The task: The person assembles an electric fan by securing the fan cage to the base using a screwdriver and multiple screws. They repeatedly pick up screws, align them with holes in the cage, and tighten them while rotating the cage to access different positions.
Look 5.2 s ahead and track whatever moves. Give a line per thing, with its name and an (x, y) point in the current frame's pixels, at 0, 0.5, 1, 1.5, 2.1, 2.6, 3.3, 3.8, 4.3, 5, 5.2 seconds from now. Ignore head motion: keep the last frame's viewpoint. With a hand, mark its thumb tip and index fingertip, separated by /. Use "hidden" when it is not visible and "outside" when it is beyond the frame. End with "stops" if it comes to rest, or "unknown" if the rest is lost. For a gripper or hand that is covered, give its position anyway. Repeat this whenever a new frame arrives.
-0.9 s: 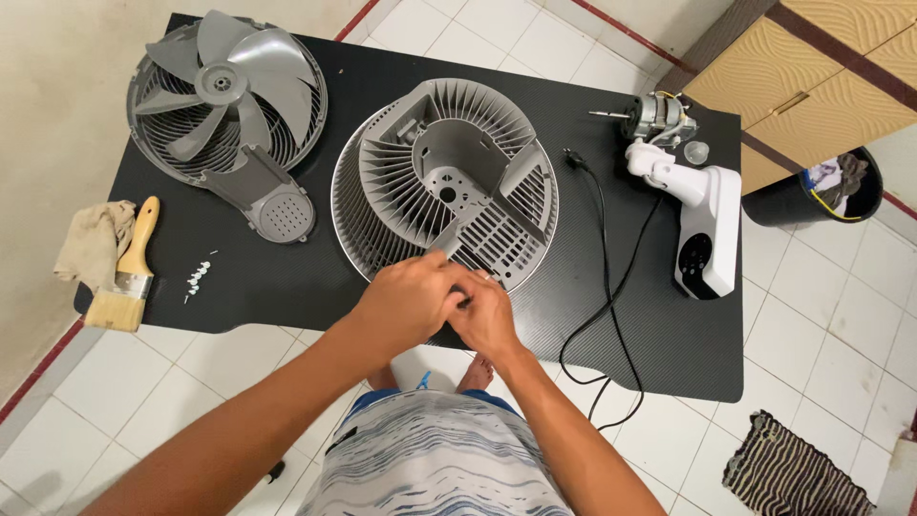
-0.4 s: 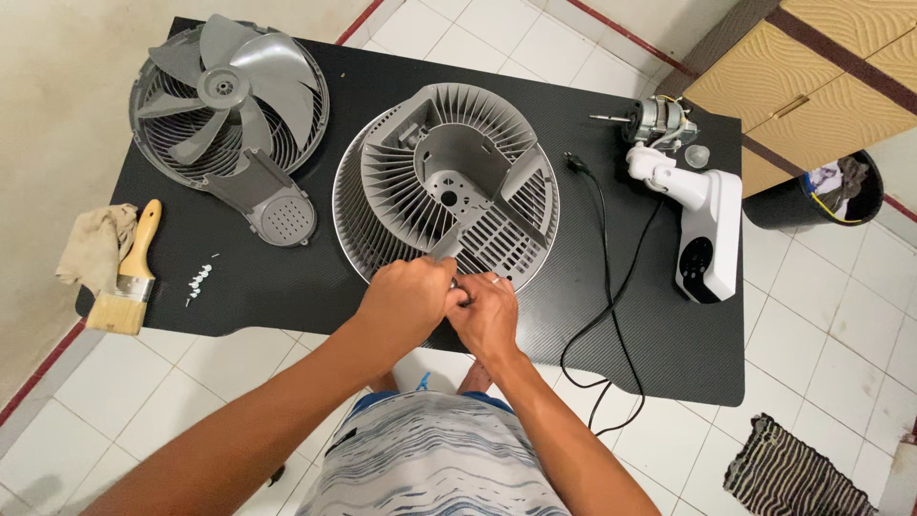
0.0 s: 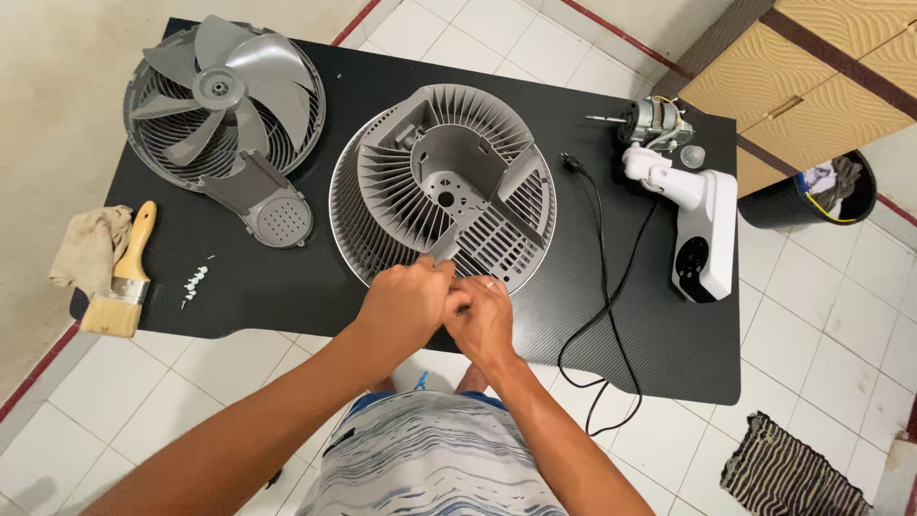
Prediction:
left hand: (457, 303)/(440, 287) (454, 294)/(440, 287) (441, 296)/(447, 282) (448, 297)/(455, 285) (448, 304)/(444, 282) (456, 303)/(438, 289) (438, 312)/(453, 284) (439, 315)/(449, 287) (447, 316)/(449, 291) (460, 314)/(459, 282) (452, 316)/(458, 280)
right hand: (447, 297)/(447, 283) (442, 297)/(446, 284) (438, 305)/(444, 278) (443, 305)/(445, 284) (445, 295)/(448, 278) (447, 303)/(448, 283) (444, 309)/(446, 284) (445, 306)/(450, 288) (455, 302)/(458, 286) (459, 298)/(463, 278) (462, 293)/(464, 275)

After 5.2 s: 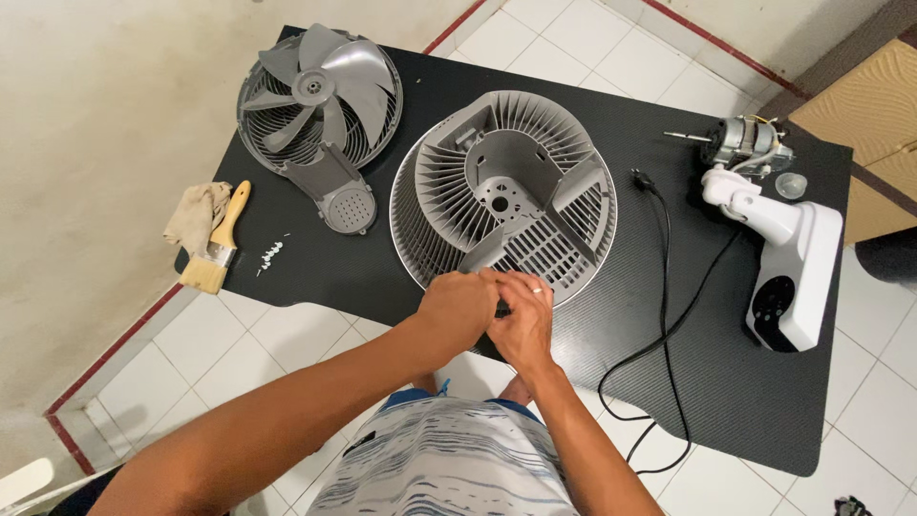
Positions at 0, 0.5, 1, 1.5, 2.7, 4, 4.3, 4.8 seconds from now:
left hand: (471, 324)/(481, 289) (468, 325)/(486, 287) (477, 309)/(485, 293) (476, 311)/(486, 293) (461, 323)/(469, 310) (471, 313)/(467, 297) (477, 315)/(468, 293) (490, 297)/(482, 283)
right hand: (485, 303)/(490, 285) (484, 310)/(482, 285) (474, 315)/(477, 289) (476, 308)/(483, 291) (473, 319)/(477, 293) (485, 312)/(509, 253) stops

